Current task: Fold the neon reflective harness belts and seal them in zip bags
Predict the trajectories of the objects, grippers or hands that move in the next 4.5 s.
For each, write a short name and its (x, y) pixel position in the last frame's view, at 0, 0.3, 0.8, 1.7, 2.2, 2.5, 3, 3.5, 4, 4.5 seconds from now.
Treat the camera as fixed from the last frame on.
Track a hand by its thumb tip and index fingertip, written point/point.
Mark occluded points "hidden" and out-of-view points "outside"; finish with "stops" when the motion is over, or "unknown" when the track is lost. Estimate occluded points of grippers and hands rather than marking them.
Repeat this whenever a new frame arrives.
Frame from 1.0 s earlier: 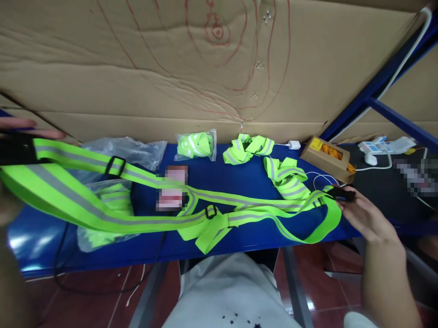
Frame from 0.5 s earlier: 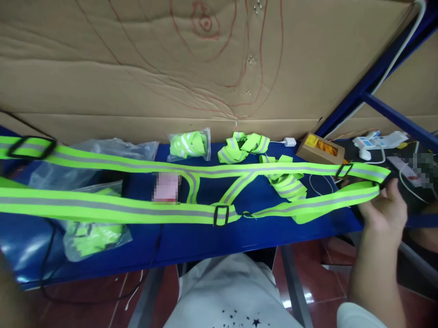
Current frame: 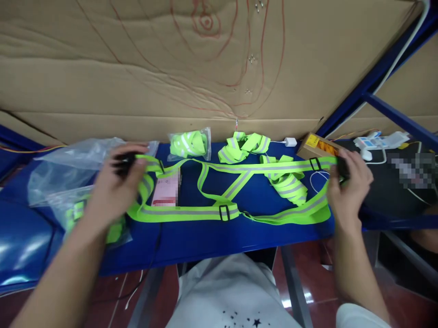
neon reflective harness belt: (229, 191) (231, 192) (225, 198) (231, 211) (234, 209) (233, 211) (239, 195) (237, 188) (239, 183) (234, 184)
left hand: (148, 161)/(147, 153) (215, 184)/(219, 178) (222, 187)/(216, 169) (241, 192)/(237, 155) (242, 188)/(234, 150) (235, 184)/(225, 140) (235, 161)/(227, 107) (232, 148)/(238, 142) (239, 152)/(237, 144) (240, 160)/(242, 146)
right hand: (327, 174)/(341, 152) (260, 175)/(239, 158) (239, 183)/(229, 166) (254, 177)/(244, 153) (243, 184)/(234, 160) (235, 193)/(240, 150) (230, 156)/(229, 143) (236, 132)/(237, 141) (238, 134)/(234, 131) (234, 133)/(221, 133)

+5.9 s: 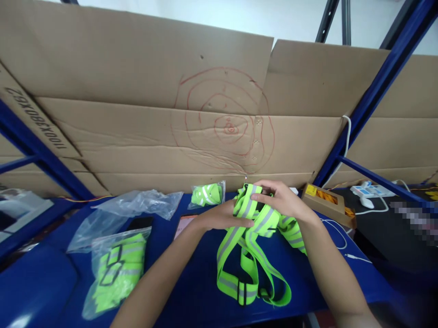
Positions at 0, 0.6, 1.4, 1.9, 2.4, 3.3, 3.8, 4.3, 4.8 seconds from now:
neon reflective harness belt: (251, 237) (248, 237) (251, 225) (250, 225) (247, 224) (252, 231) (251, 230) (253, 230) (243, 240)
left hand: (255, 225)/(259, 202) (256, 220)/(255, 211) (261, 222)/(257, 201) (262, 221)/(263, 213) (257, 205)/(251, 193) (249, 199)/(247, 189) (250, 196)/(250, 189) (254, 204)/(251, 194) (253, 215)/(255, 210)
right hand: (251, 196)/(250, 194) (244, 198)/(241, 195) (243, 195)/(240, 189) (246, 187)/(244, 183) (247, 191)/(247, 186) (249, 187)/(247, 186) (251, 178)/(253, 176) (249, 189)/(247, 190) (244, 199)/(238, 191)

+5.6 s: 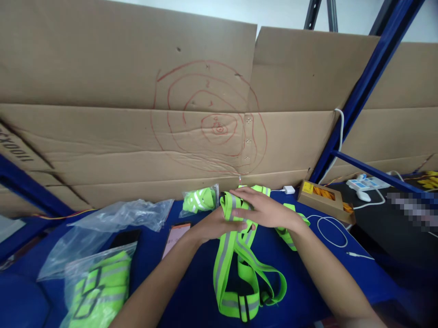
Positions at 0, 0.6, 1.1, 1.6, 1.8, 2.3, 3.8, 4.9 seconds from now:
neon reflective harness belt: (241, 251) (245, 244) (240, 248) (241, 236) (244, 221) (246, 210) (242, 220) (243, 219)
left hand: (250, 226)/(252, 215) (257, 234)/(262, 234) (255, 233)/(261, 227) (251, 226)/(250, 214) (256, 231)/(256, 219) (246, 239)/(252, 216) (253, 239)/(255, 225) (253, 231)/(252, 218)
right hand: (231, 215)/(224, 195) (240, 197)/(243, 204) (237, 200)/(234, 200) (230, 208)/(228, 190) (236, 193)/(239, 191) (251, 181)/(252, 188) (236, 201)/(239, 199) (237, 199)/(237, 197)

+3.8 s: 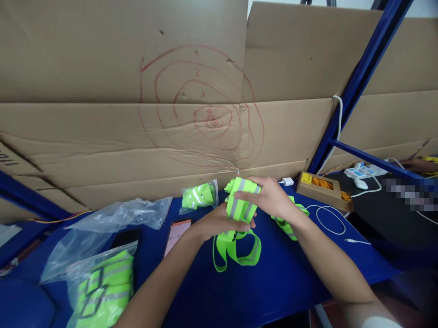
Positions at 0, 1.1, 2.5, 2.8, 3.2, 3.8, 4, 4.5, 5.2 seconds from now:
neon reflective harness belt: (240, 214) (241, 212) (238, 218) (240, 220) (242, 208) (243, 213) (244, 214) (241, 213) (245, 204)
left hand: (252, 231)/(254, 218) (252, 224)/(250, 211) (249, 229)/(248, 217) (250, 226)/(250, 209) (247, 210)/(245, 203) (251, 223)/(251, 212) (254, 227)/(255, 214) (253, 218)/(250, 207) (255, 219)/(257, 209)
right hand: (233, 196)/(237, 193) (234, 193)/(235, 191) (235, 187)/(233, 188) (227, 210)/(226, 193) (229, 200)/(233, 188) (229, 194)/(233, 191) (226, 201)/(227, 184) (228, 189)/(237, 191) (236, 179)/(240, 178)

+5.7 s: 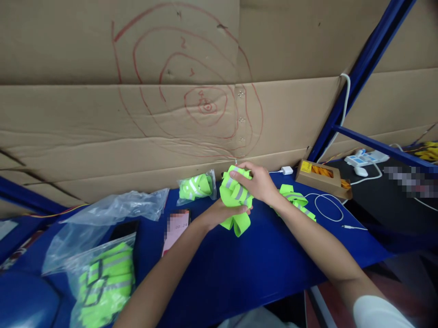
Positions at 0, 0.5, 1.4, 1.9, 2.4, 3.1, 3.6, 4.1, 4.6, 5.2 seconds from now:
neon reflective harness belt: (236, 195) (238, 201) (238, 212) (237, 215) (234, 219) (232, 230) (232, 235) (232, 231) (240, 210) (261, 191)
clear plastic zip bag: (144, 204) (144, 204) (144, 204) (144, 204) (144, 204) (144, 204) (144, 204) (144, 204) (143, 207) (228, 239)
left hand: (252, 209)/(251, 205) (251, 219)/(251, 209) (250, 230)/(245, 226) (267, 243)/(255, 212) (238, 223)/(232, 208) (225, 233)/(226, 231) (222, 229)/(218, 219) (207, 223)/(208, 214) (157, 206)/(153, 206) (267, 268)/(271, 228)
right hand: (230, 173)/(233, 173) (230, 175)/(234, 175) (234, 209)/(237, 192) (242, 197)/(241, 195) (234, 207)/(227, 209) (228, 222)/(220, 221) (223, 231)/(221, 224) (226, 227)/(227, 215) (236, 207)/(238, 200) (260, 185)/(258, 178)

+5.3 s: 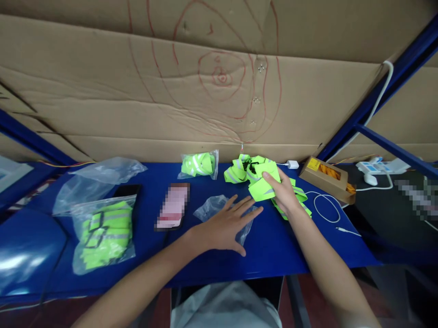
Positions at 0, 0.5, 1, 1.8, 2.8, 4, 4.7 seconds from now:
neon reflective harness belt: (264, 179) (250, 198) (251, 203) (245, 210) (238, 213) (238, 221) (239, 221)
clear plastic zip bag: (222, 215) (210, 208) (204, 209) (204, 208) (203, 216) (203, 226) (204, 236)
left hand: (243, 258)/(263, 212) (240, 219)/(232, 182) (232, 226)/(238, 189) (235, 223)/(235, 185) (234, 223)/(234, 190) (236, 223)/(239, 189) (237, 231)/(237, 189)
right hand: (263, 174)/(262, 166) (247, 194)/(247, 181) (245, 201)/(246, 188) (240, 211)/(237, 195) (236, 210)/(233, 199) (230, 220)/(227, 214) (232, 225)/(229, 217)

